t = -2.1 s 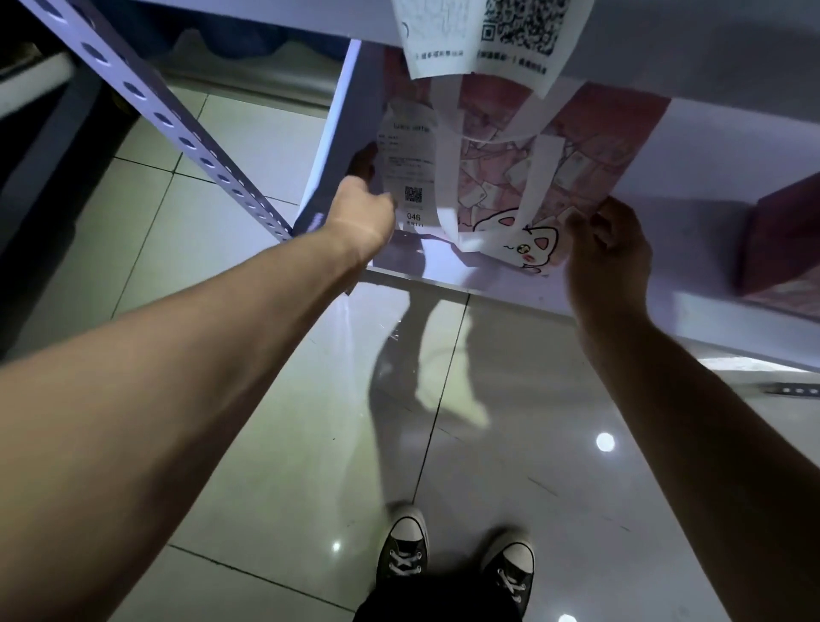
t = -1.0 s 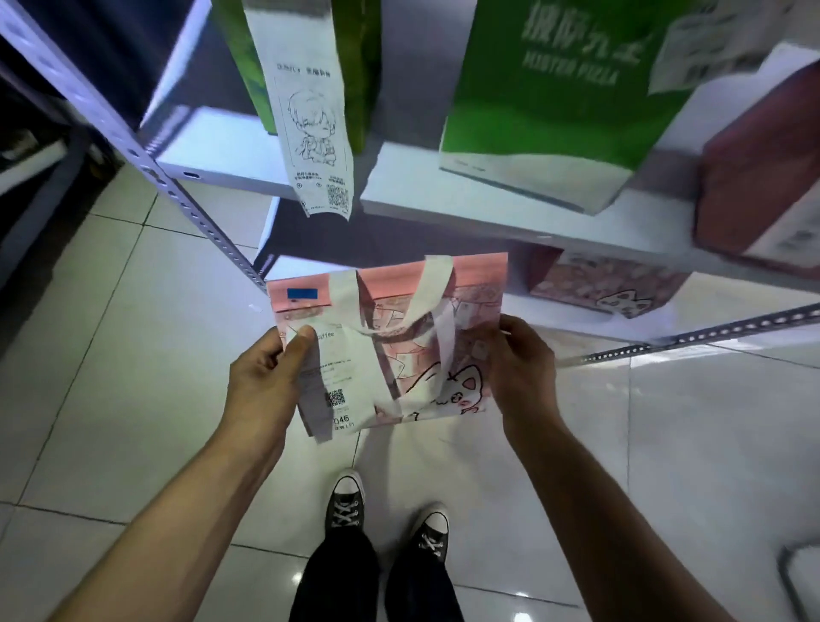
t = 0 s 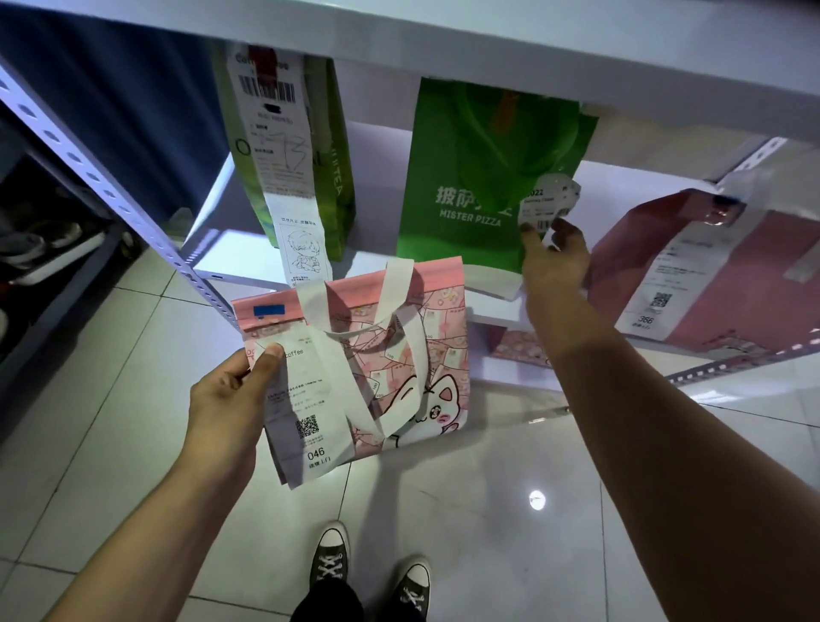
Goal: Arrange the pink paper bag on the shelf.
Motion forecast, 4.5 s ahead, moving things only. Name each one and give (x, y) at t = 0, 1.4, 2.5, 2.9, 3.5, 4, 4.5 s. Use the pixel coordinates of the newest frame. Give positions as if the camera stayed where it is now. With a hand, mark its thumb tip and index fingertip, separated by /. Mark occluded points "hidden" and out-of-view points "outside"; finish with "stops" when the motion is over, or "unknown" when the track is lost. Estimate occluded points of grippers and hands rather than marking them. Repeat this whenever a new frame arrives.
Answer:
pink cat-print bag with white handles: (363, 365) (178, 592) (328, 462) (354, 443) (353, 431) (315, 411) (242, 400)
green Mister Pizza bag: (484, 186) (468, 389) (399, 325) (426, 322) (402, 334) stops
tall green tea bag with long receipt: (288, 154) (288, 154) (288, 154) (288, 154) (288, 154) (288, 154) (292, 175)
left hand: (272, 349)/(290, 343) (111, 528)/(133, 528) (282, 438)/(294, 439) (311, 424)/(320, 428) (306, 414)/(316, 417) (253, 399)/(268, 399) (168, 392)/(190, 388)
right hand: (521, 228)/(539, 223) (487, 475)/(482, 484) (438, 331)/(436, 326) (459, 343)/(456, 338) (455, 363)/(454, 358) (400, 364)/(383, 363) (297, 224)/(332, 214)

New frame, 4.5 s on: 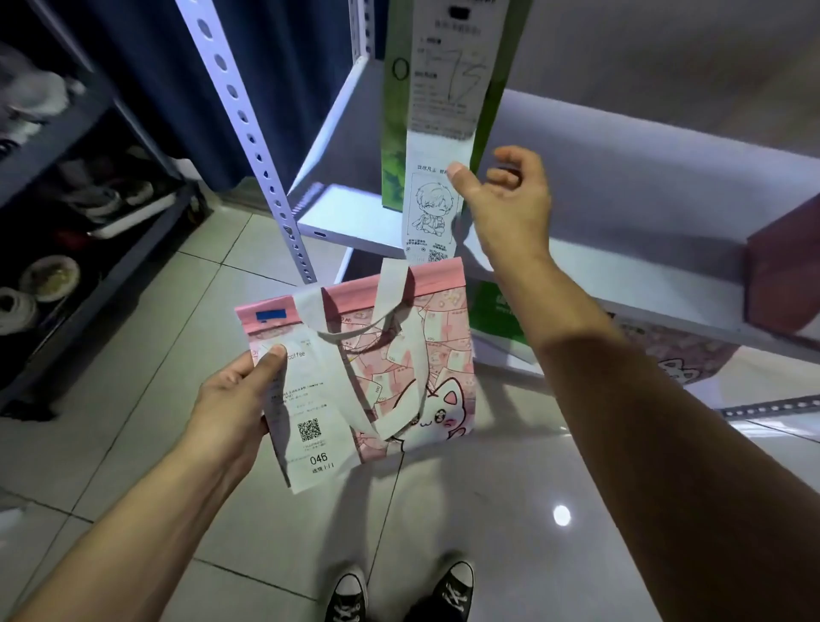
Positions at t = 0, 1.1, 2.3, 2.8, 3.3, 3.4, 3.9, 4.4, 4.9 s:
pink cat-print bag with white handles: (368, 368) (399, 367) (464, 277) (434, 146) (438, 142) (434, 135) (413, 131) stops
tall green tea bag with long receipt: (446, 109) (584, 119) (710, 161) stops
left hand: (282, 350)/(302, 349) (332, 338)/(348, 338) (379, 230)/(402, 239) (331, 175)/(340, 113) (339, 169)/(351, 114) (339, 163)/(351, 102) (390, 200)/(393, 163) (570, 236)/(600, 210) (751, 326)/(790, 305)
right hand: (454, 165)/(489, 158) (621, 181)/(622, 182) (615, 252)/(607, 249) (543, 130)/(542, 130) (503, 175)/(498, 165) (503, 167)/(498, 157) (519, 192)/(523, 177) (677, 236)/(674, 210) outside

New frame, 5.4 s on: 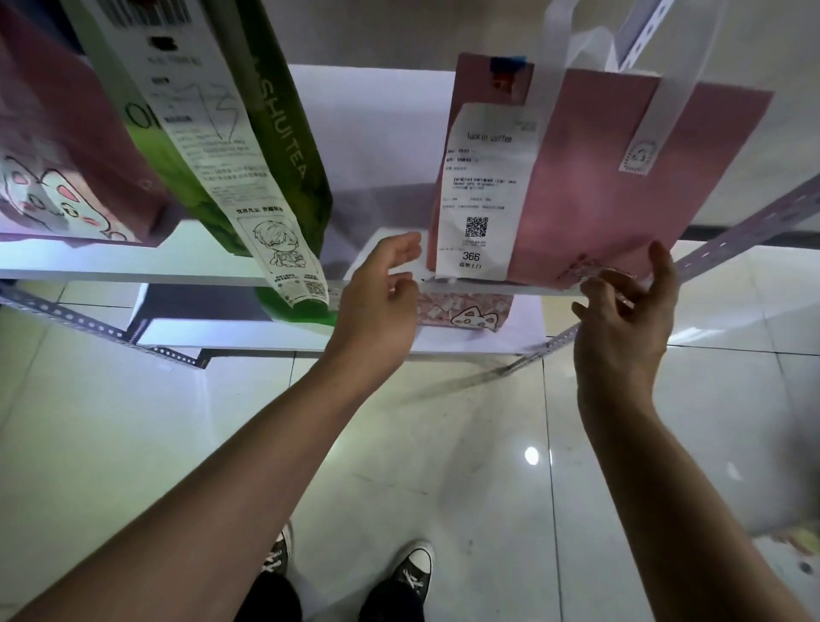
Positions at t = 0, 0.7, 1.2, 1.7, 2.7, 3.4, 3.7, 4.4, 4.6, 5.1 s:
pink cat-print bag with white handles: (64, 147) (64, 147) (64, 147) (64, 147) (64, 147) (46, 105) (46, 119) stops
tall green tea bag with long receipt: (218, 128) (218, 128) (218, 128) (234, 97) (237, 77) stops
plain pink Luckin Coffee paper bag: (583, 173) (545, 164) (521, 194) (521, 194) (521, 194) (521, 194) (521, 194) (521, 194) (521, 194) (532, 138)
left hand: (400, 282)/(422, 237) (401, 264)/(406, 207) (255, 281)/(258, 269) (222, 254)/(204, 198) (88, 253)/(98, 242) (49, 250)/(33, 198) (47, 245)/(39, 204) (299, 260)/(316, 226) (365, 272)/(371, 223) (415, 259)/(423, 220)
right hand: (598, 279)/(655, 240) (579, 265)/(598, 239) (495, 294)/(512, 273) (272, 263)/(286, 215) (202, 300)/(233, 238) (100, 250)/(134, 193) (122, 260)/(145, 201) (373, 289)/(378, 240) (490, 290)/(532, 246) (552, 261)/(608, 222)

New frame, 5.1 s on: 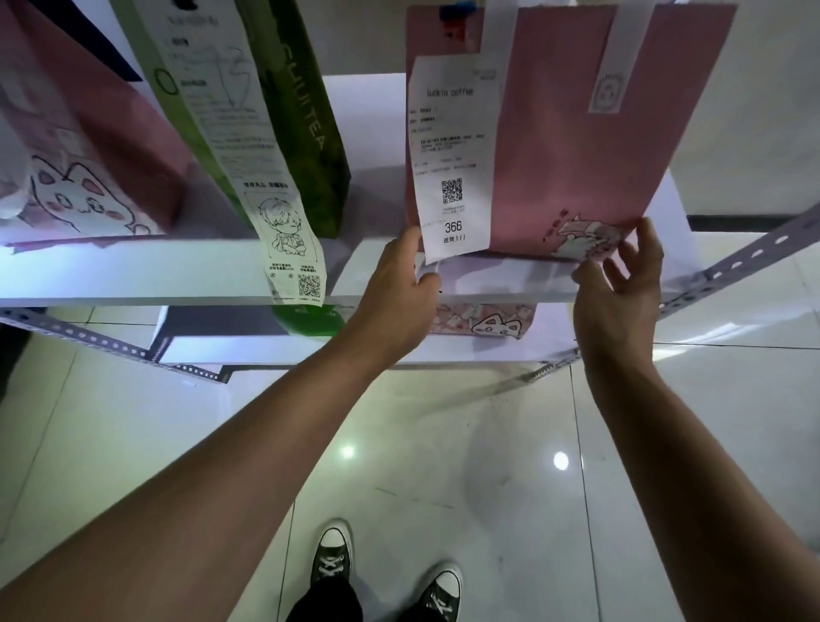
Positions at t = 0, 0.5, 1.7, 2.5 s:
green Mister Pizza bag: (307, 321) (307, 321) (271, 307) (285, 311)
plain pink Luckin Coffee paper bag: (551, 135) (504, 212) stops
left hand: (430, 272)/(438, 229) (366, 382)/(376, 349) (244, 316)/(241, 291) (406, 319)/(391, 290)
right hand: (581, 267)/(643, 222) (501, 372)/(519, 337) (315, 327)/(324, 301) (496, 330)/(532, 316)

